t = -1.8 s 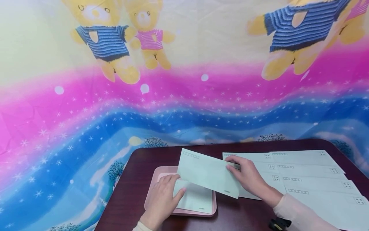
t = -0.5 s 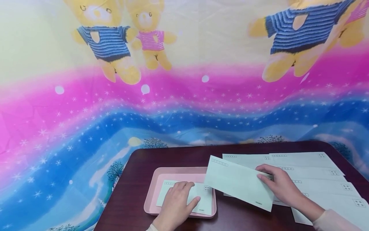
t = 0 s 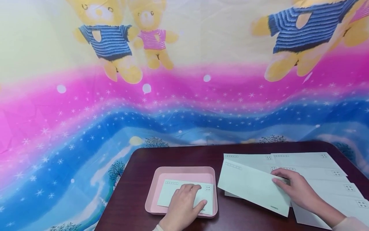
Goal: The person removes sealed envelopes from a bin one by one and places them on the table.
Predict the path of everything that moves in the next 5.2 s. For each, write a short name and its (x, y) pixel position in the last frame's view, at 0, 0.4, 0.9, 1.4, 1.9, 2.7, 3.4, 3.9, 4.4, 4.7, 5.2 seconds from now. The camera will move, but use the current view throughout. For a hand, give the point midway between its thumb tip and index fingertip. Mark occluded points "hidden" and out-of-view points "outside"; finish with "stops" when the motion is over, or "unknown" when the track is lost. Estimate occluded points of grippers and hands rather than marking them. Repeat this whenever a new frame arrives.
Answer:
pale green envelope: (254, 187) (260, 196) (261, 201) (261, 204) stops
left hand: (205, 195) (210, 198) (217, 201) (219, 203) (223, 204) (219, 203) (211, 202) (205, 200) (198, 198) (193, 197) (184, 196)
right hand: (273, 178) (276, 186) (275, 188) (273, 193) (272, 193) (256, 189) (240, 191) (230, 195) (215, 193) (208, 193) (197, 196)

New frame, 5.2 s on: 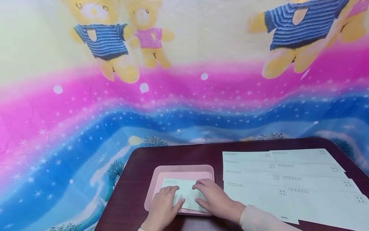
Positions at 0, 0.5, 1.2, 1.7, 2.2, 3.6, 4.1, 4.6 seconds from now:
pale green envelope: (184, 195) (184, 195) (185, 195) (185, 194) (186, 193) (188, 184) (193, 180) (198, 179)
left hand: (183, 195) (178, 193) (174, 192) (173, 192) (173, 190) (175, 187) (177, 184) (181, 184)
right hand: (196, 195) (192, 195) (193, 198) (193, 188) (194, 181) (195, 173) (202, 170) (210, 169)

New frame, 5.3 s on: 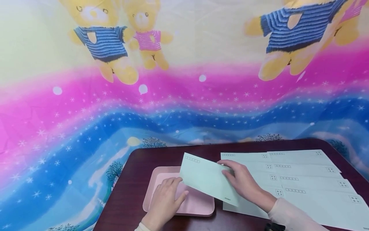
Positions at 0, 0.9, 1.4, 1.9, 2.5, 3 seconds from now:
pale green envelope: (210, 178) (227, 183) (238, 187) (255, 197) (270, 205) (280, 207)
left hand: (186, 186) (195, 189) (201, 192) (206, 194) (212, 195) (221, 198)
right hand: (221, 168) (241, 171) (251, 175) (265, 183) (282, 192) (293, 194)

